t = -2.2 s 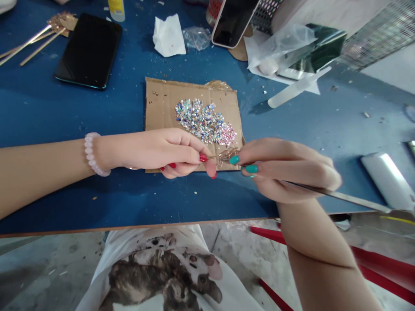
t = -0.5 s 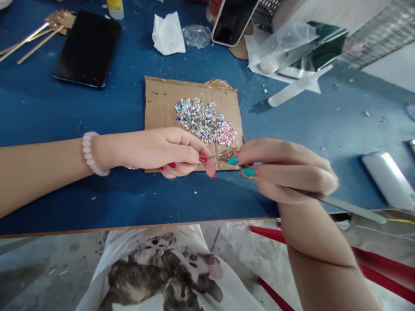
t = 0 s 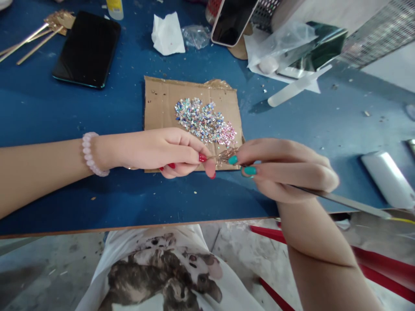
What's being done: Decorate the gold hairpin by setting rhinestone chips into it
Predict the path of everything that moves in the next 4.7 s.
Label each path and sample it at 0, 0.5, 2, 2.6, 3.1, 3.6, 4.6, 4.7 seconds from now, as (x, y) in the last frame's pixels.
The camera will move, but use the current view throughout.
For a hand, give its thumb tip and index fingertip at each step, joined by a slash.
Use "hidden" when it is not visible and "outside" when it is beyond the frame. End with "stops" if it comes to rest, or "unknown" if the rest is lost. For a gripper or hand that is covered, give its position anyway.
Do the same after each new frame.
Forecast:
gold hairpin with ornate head: (218, 156) (218, 156) (218, 156) (218, 157) (218, 157) (218, 157) (214, 141) (214, 136)
long metal tweezers: (311, 191) (312, 191) (309, 193) (312, 190) (309, 192) (310, 194) (349, 168) (364, 157)
left hand: (205, 163)/(210, 180) (205, 163)/(210, 181) (205, 163)/(211, 182) (206, 163)/(211, 183) (206, 163)/(211, 183) (206, 162)/(212, 183) (212, 147)/(214, 160) (217, 147)/(211, 158)
right hand: (253, 174)/(246, 184) (254, 175)/(247, 185) (252, 173)/(245, 188) (249, 172)/(245, 188) (246, 171)/(241, 186) (247, 177)/(239, 188) (264, 158)/(283, 160) (275, 156)/(300, 154)

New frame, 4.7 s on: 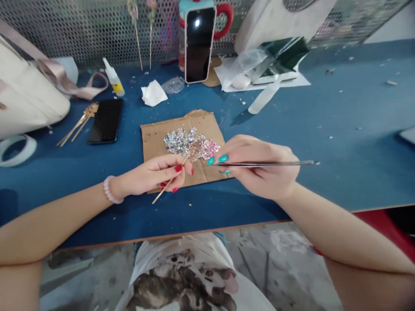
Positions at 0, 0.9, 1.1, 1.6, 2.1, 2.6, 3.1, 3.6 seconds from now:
gold hairpin with ornate head: (185, 162) (173, 171) (173, 173) (175, 173) (181, 177) (184, 178) (186, 178) (189, 178)
long metal tweezers: (263, 163) (248, 174) (249, 170) (245, 182) (247, 189) (242, 194) hidden hidden
left hand: (187, 169)/(187, 177) (188, 181)/(191, 189) (188, 182)/(193, 192) (187, 183)/(195, 192) (191, 189)/(205, 200) (193, 189)/(207, 202) (193, 189)/(208, 202) (193, 193)/(203, 211)
right hand: (220, 170)/(220, 169) (217, 181)/(218, 182) (220, 177)/(220, 181) (213, 187)/(213, 188) (214, 192)/(215, 194) (214, 195)/(212, 199) unknown

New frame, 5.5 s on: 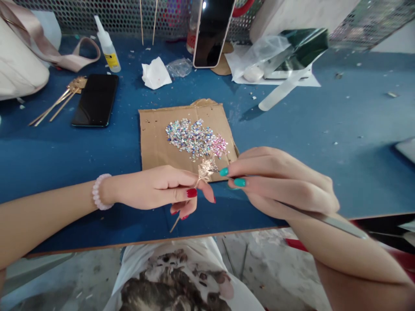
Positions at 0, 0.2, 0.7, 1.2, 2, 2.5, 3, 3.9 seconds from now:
gold hairpin with ornate head: (199, 180) (199, 181) (199, 179) (199, 179) (199, 179) (199, 179) (200, 179) (198, 164)
long metal tweezers: hidden (288, 205) (282, 195) (282, 197) (281, 200) (282, 202) (284, 203) (279, 188)
left hand: (200, 194)/(216, 210) (199, 194)/(214, 209) (198, 192)/(210, 209) (199, 192)/(210, 212) (198, 193)/(214, 212) (199, 192)/(211, 212) (197, 191)/(213, 211) (191, 171)/(184, 186)

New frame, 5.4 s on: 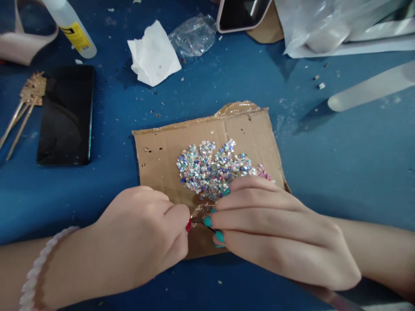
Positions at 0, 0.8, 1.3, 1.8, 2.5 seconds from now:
long metal tweezers: (305, 286) (315, 305) (314, 305) (215, 235) (215, 238)
right hand: (272, 270)/(222, 250) (240, 254)/(236, 263) (294, 267)/(239, 259) (232, 237)/(231, 261) (246, 254)/(234, 267)

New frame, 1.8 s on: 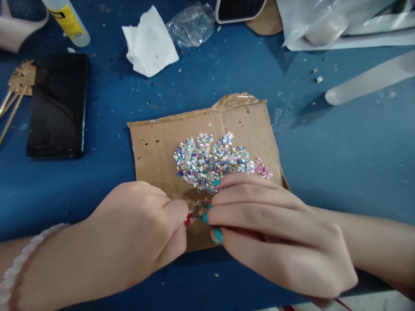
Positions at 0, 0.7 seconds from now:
right hand: (228, 228)/(227, 252) (243, 243)/(231, 258)

